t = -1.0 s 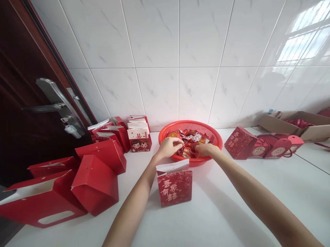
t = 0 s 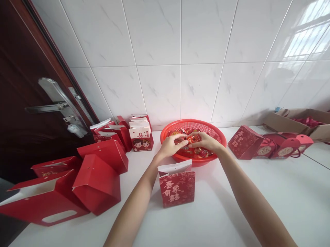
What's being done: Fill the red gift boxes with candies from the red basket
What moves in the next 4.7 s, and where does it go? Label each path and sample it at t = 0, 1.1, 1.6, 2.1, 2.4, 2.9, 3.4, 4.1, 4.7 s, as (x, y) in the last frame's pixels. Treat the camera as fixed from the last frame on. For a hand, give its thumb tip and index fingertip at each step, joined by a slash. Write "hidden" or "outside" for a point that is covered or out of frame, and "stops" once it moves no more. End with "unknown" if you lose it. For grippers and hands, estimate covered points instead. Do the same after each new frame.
bunch of red and orange wrapped candies: (192, 139) (184, 137) (183, 136) (178, 129) (177, 131) (179, 132) stops
left hand: (188, 141)/(187, 137) (182, 137)/(180, 144) (183, 138)/(186, 139) (176, 128)/(174, 130) (174, 127)/(173, 129) (175, 128)/(174, 130) stops
right hand: (188, 146)/(187, 139) (187, 142)/(187, 139) (190, 130)/(192, 131) (199, 124)/(200, 127) (202, 134)/(201, 136) (196, 139)/(193, 132) (198, 124)/(199, 127) (200, 137)/(197, 135) unknown

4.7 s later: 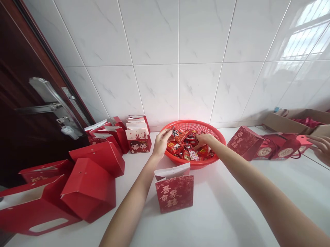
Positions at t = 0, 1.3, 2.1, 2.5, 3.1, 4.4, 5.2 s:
left hand: (175, 130)/(174, 132) (175, 131)/(174, 132) (175, 132)/(174, 132) (175, 131)/(174, 133) (175, 131)/(174, 132) (176, 134)/(177, 129) (179, 136)/(181, 135)

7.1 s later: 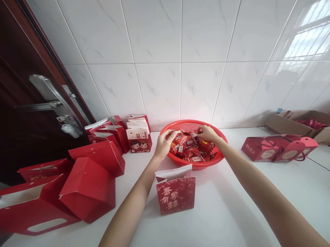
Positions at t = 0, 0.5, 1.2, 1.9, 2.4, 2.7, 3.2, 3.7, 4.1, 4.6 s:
right hand: (199, 137)/(196, 135) (197, 133)/(196, 129) (194, 130)/(193, 129) (189, 126)/(185, 126) (182, 137)/(179, 130) (182, 139)/(180, 132) (181, 143)/(180, 131) (193, 132)/(190, 130) (192, 152)/(185, 147) (195, 155)/(194, 150)

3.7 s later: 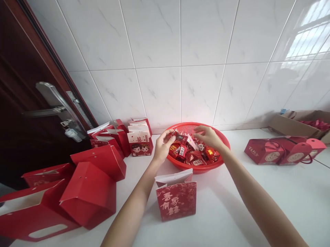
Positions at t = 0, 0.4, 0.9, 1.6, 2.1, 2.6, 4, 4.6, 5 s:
bunch of red and orange wrapped candies: (180, 137) (180, 138) (180, 139) (181, 139) (181, 139) (180, 139) (177, 137) (176, 131) (175, 144)
dark red candy packet: hidden hidden hidden hidden hidden hidden (188, 140) (185, 140) (184, 159)
left hand: (176, 137)/(174, 132) (177, 137)/(174, 132) (178, 138)/(176, 133) (178, 138)/(176, 133) (178, 138)/(176, 133) (178, 138)/(175, 132) (177, 138)/(174, 132) (176, 136)/(175, 128) (174, 146)/(174, 141)
right hand: (193, 135)/(190, 133) (193, 155)/(186, 150) (196, 158)/(195, 153) (197, 158)/(194, 153) (192, 146)/(189, 140) (191, 136)/(190, 133) (186, 140)/(189, 138) (183, 142)/(187, 138) (187, 161)/(183, 153)

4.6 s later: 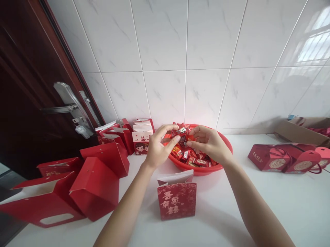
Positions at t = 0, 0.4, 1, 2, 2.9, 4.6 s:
bunch of red and orange wrapped candies: (179, 132) (178, 144) (172, 175) (175, 180) hidden (176, 198)
dark red candy packet: (188, 141) (186, 159) (198, 195) (199, 199) (203, 201) (183, 191)
left hand: (179, 137)/(179, 129) (176, 146)/(177, 142) (170, 174)/(173, 179) (172, 177)/(177, 183) (156, 189)/(161, 196) (173, 209)/(187, 182)
right hand: (185, 143)/(190, 139) (189, 161)/(185, 153) (198, 187)/(183, 190) (202, 191)/(182, 196) (207, 193)/(190, 195) (192, 188)/(179, 195)

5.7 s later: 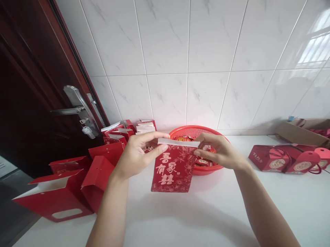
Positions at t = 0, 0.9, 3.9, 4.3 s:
red floral gift box with Chinese characters: (174, 167) (181, 167) outside outside
plain red gift box: (95, 182) (95, 182) (95, 182) (165, 175)
left hand: (168, 145)/(170, 138) (174, 140)/(174, 136) unknown
right hand: (194, 152)/(197, 152) (199, 144)/(202, 143) (209, 187)/(200, 188) (196, 201)/(193, 187)

